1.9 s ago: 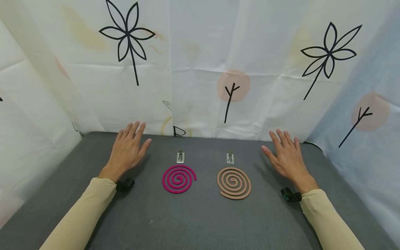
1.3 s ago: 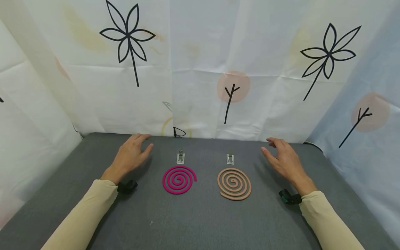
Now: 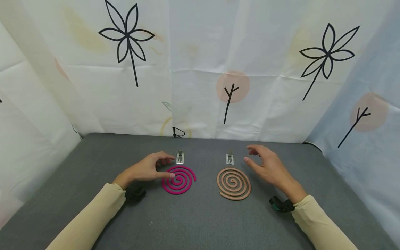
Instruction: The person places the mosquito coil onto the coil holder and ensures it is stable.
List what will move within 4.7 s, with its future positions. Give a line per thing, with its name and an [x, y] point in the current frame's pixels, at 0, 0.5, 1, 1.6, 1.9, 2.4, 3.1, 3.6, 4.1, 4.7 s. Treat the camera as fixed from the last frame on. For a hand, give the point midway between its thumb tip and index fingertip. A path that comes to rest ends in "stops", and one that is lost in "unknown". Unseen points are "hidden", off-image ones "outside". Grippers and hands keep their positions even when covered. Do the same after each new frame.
left hand: [173, 168] [174, 176] stops
right hand: [245, 154] [241, 157] [234, 163] [218, 169] [207, 173] [191, 173] [186, 177] [184, 179] stops

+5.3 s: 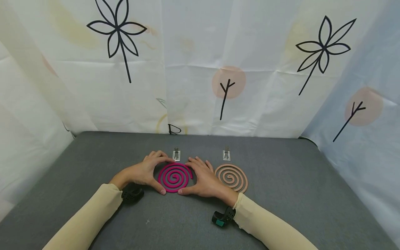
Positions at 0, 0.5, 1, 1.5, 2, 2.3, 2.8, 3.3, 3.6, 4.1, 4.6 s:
pink mosquito coil: [174, 178] [174, 177] [173, 177] [174, 177] [174, 176] [174, 177] [175, 176] [179, 167] [180, 161] [182, 157] [184, 152]
left hand: [170, 178] [171, 171] [169, 165] [170, 163] [171, 163] [170, 164] [168, 163] [169, 157] [168, 153] [169, 151] [172, 147]
right hand: [180, 178] [180, 177] [180, 177] [185, 168] [187, 169] [187, 169] [188, 166] [189, 163] [190, 162] [193, 159] [196, 154]

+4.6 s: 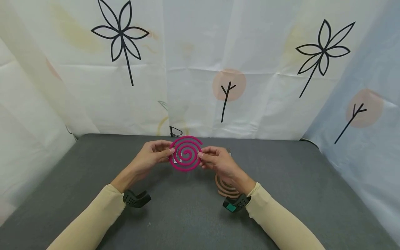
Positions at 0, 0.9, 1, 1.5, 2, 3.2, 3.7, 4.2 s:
pink mosquito coil: [186, 153] [182, 132] [180, 131] [177, 128] [180, 130] [178, 134] [177, 136] [177, 139]
left hand: [173, 149] [170, 132] [168, 130] [164, 127] [167, 128] [164, 131] [164, 131] [164, 134]
right hand: [197, 155] [195, 136] [193, 134] [192, 131] [192, 134] [189, 137] stops

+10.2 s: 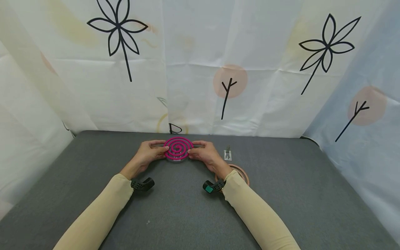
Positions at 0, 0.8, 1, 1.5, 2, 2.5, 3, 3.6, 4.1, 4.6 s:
left hand: [165, 145] [162, 144] [160, 143] [160, 138] [169, 136] [178, 140] [189, 149] [197, 157] [200, 161] [203, 164]
right hand: [189, 147] [192, 145] [194, 144] [194, 141] [195, 138] [204, 140] [219, 143] [237, 149] [245, 154] [245, 160]

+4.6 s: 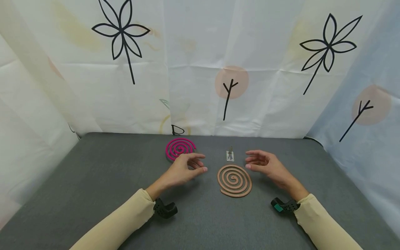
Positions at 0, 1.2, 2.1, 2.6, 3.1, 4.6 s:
left hand: [205, 165] [226, 179] [227, 181] [227, 181] [227, 181] [222, 169]
right hand: [247, 160] [242, 173] [242, 180] [241, 180] [242, 177] [245, 166]

